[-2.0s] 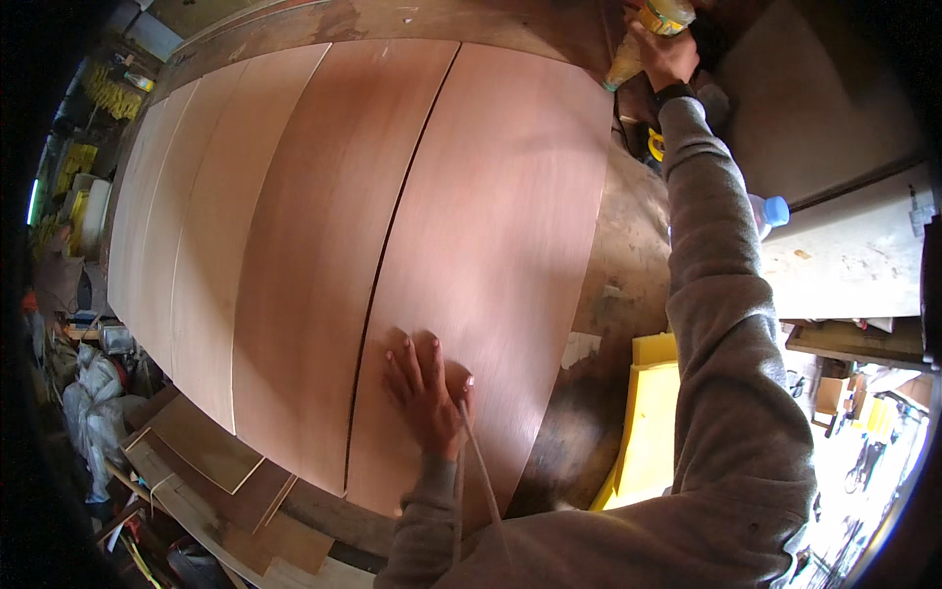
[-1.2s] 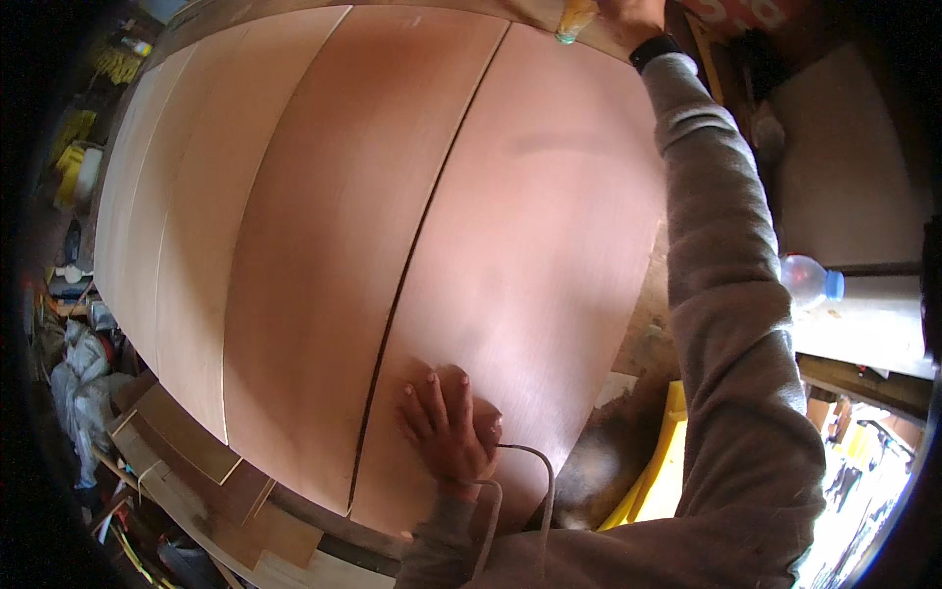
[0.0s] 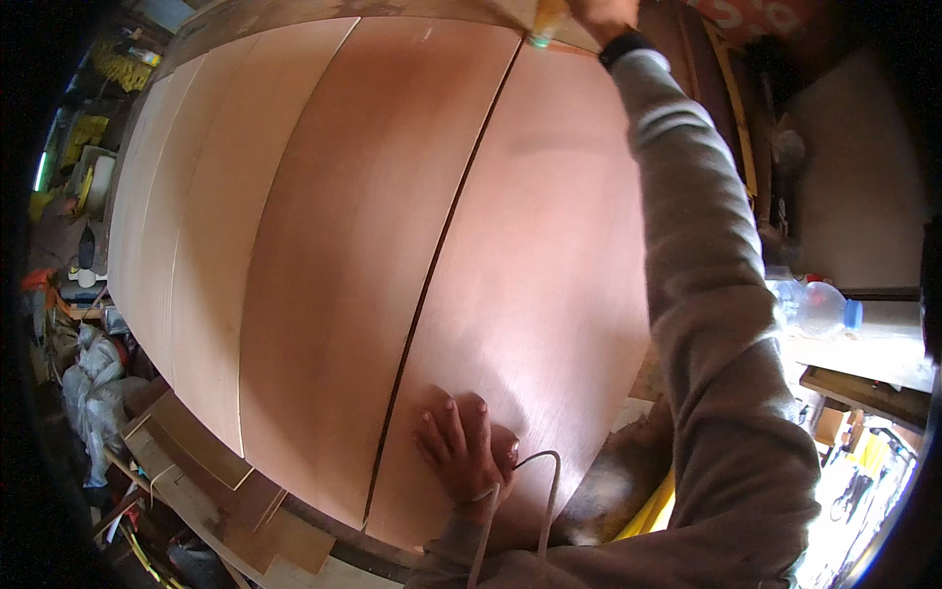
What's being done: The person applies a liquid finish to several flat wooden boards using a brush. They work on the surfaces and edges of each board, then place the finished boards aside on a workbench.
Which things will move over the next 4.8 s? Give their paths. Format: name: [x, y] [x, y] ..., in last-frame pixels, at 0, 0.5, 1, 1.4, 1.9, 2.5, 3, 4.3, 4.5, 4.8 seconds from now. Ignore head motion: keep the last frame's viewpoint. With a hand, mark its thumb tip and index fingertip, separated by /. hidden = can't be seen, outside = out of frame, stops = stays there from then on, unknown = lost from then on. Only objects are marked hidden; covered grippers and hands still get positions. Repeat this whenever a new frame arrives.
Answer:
plastic squeeze bottle with yellow label: [552, 13] [702, 29] [632, 19] [665, 20] [716, 34] [533, 0] [735, 48] [739, 82] [729, 57] [735, 85]
right hand: outside [676, 24]/[699, 19] [629, 2]/outside [648, 11]/[676, 8] [689, 32]/[716, 33] outside [712, 44]/[735, 44] [717, 84]/[747, 85] [719, 54]/[745, 54] [711, 85]/[743, 85]

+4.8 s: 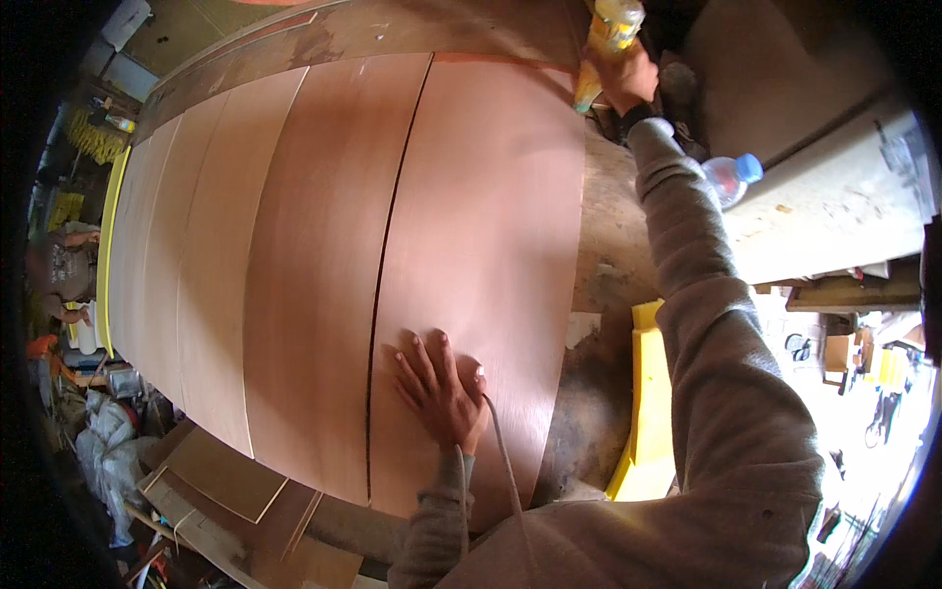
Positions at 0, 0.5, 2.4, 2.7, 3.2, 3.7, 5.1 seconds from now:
plastic squeeze bottle with yellow label: [608, 41] [622, 139] [626, 45] [632, 108] [605, 390] [623, 303] [593, 54]
left hand: [478, 370]/[439, 337] [490, 359]/[447, 325] [484, 450]/[462, 417] [485, 442]/[461, 408] [485, 432]/[467, 405] [488, 439]/[472, 412] [487, 465]/[469, 432]
right hand: [585, 48]/[617, 39] [595, 153]/[633, 131] [599, 49]/[632, 40] [599, 113]/[638, 103] [568, 399]/[617, 374] [582, 319]/[630, 294] [590, 30]/[624, 20]

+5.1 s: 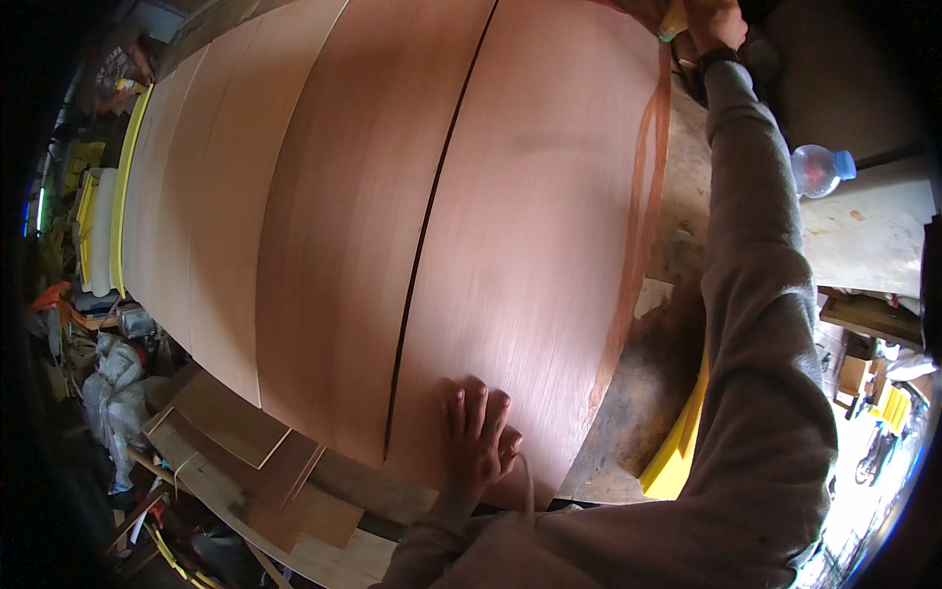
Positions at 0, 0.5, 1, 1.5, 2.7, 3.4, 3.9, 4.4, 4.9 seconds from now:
plastic squeeze bottle with yellow label: [681, 10] [695, 38] [704, 275] [660, 426] [607, 507] [592, 537] [594, 514] [573, 531] [587, 510]
left hand: [519, 437]/[504, 399] [516, 430]/[503, 390] [523, 415]/[513, 382] [505, 489]/[497, 459] [502, 471]/[502, 457] [504, 469]/[504, 454] [501, 467]/[501, 454] [497, 463]/[499, 447] [491, 459]/[488, 444]
right hand: outside [683, 23]/[718, 21] [666, 284]/[719, 263] [620, 427]/[667, 416] [574, 498]/[613, 491] [565, 522]/[595, 520] [559, 513]/[587, 507] [547, 526]/[577, 521] [549, 513]/[569, 498]

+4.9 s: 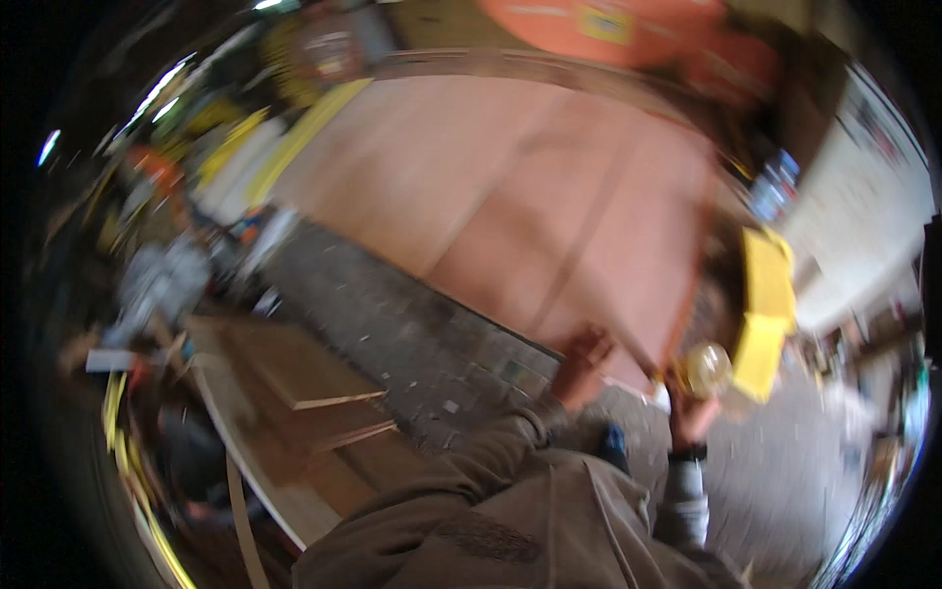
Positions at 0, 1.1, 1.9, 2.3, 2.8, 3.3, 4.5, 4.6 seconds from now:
plastic squeeze bottle with yellow label: [699, 370] [557, 302] [546, 287] [551, 292] [584, 311] [647, 327] [647, 337] [682, 352]
left hand: [607, 376]/[616, 344] [562, 519]/[558, 520] [537, 516]/[539, 514] [540, 519]/[541, 516] [566, 531]/[566, 528] [615, 542]/[616, 541] [614, 526]/[616, 523] [605, 521]/[607, 518]
right hand: [670, 374]/[683, 366] [558, 331]/[556, 312] [545, 313]/[547, 297] [544, 315]/[545, 298] [566, 334]/[565, 312] [624, 346]/[622, 326] [633, 361]/[631, 345] [657, 371]/[657, 351]

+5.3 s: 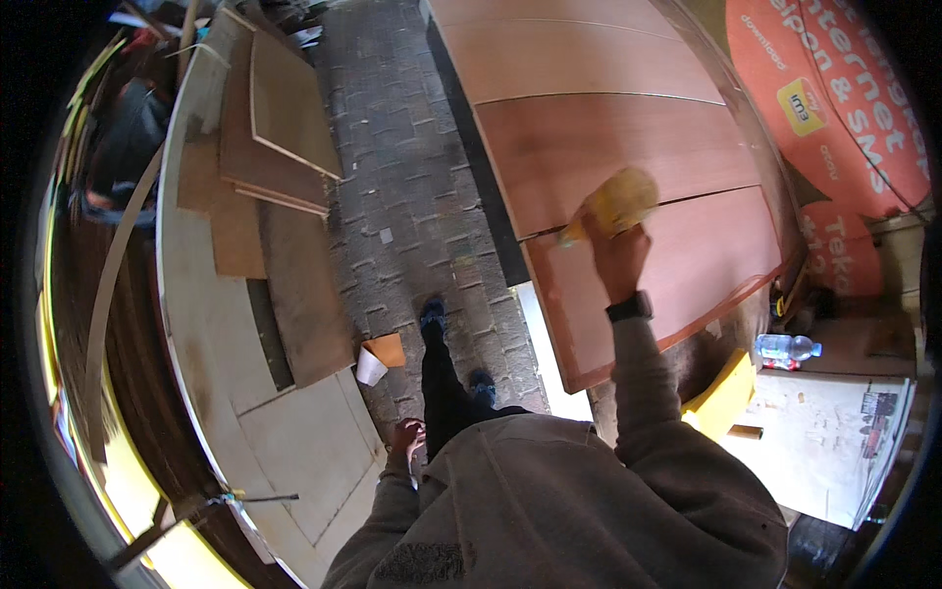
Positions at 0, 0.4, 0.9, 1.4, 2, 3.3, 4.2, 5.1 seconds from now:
plastic squeeze bottle with yellow label: [615, 205] [580, 245] [628, 244] [623, 262] [686, 242] [614, 270] [612, 286] [711, 239]
left hand: [418, 424]/[422, 421] [383, 346]/[387, 346] [371, 313]/[373, 318] [378, 225]/[379, 221] [577, 147]/[590, 144] [605, 161]/[611, 155] [626, 164]/[633, 153] [639, 159]/[646, 148]
right hand: [583, 213]/[594, 210] [553, 250]/[578, 223] [596, 236]/[611, 229] [592, 249]/[616, 242] [659, 228]/[674, 223] [590, 245]/[614, 248] [594, 255]/[613, 265] [690, 216]/[701, 224]

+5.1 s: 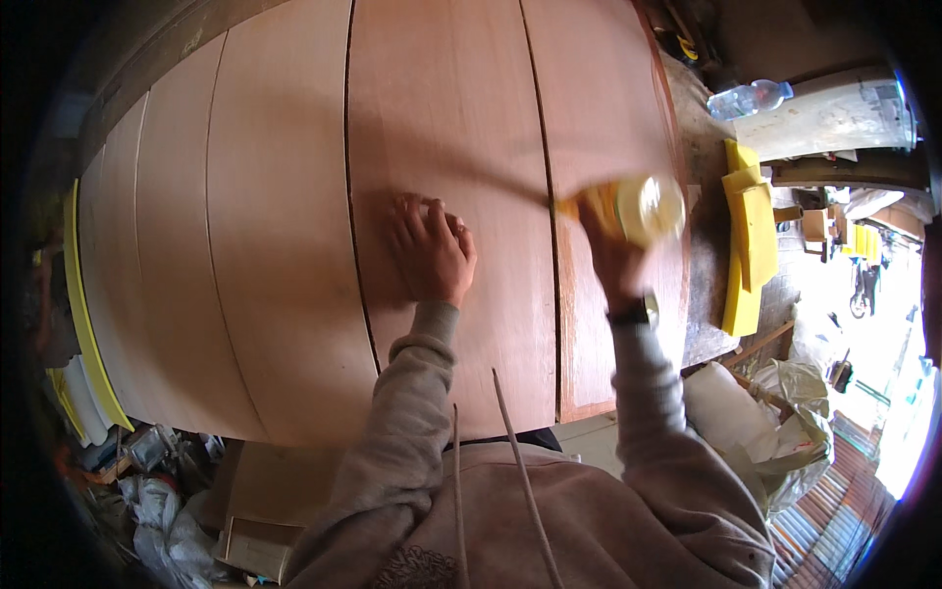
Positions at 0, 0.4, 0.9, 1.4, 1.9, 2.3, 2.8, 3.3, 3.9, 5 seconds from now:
plastic squeeze bottle with yellow label: [631, 209] [634, 202] [642, 261] [638, 181] [629, 152] [600, 33] outside outside outside outside
left hand: [454, 219]/[436, 200] [454, 229]/[438, 210] [457, 229]/[439, 210] [457, 238]/[439, 217] [457, 238]/[440, 216] [453, 129]/[430, 100] [457, 130]/[433, 100] [460, 137]/[433, 103] [457, 128]/[432, 97] [453, 125]/[427, 95]
right hand: [584, 214]/[602, 205] [583, 199]/[600, 186] [593, 259]/[607, 236] [582, 182]/[598, 167] [576, 153]/[595, 136] [553, 41]/[578, 32] outside outside outside [545, 10]/[567, 2]

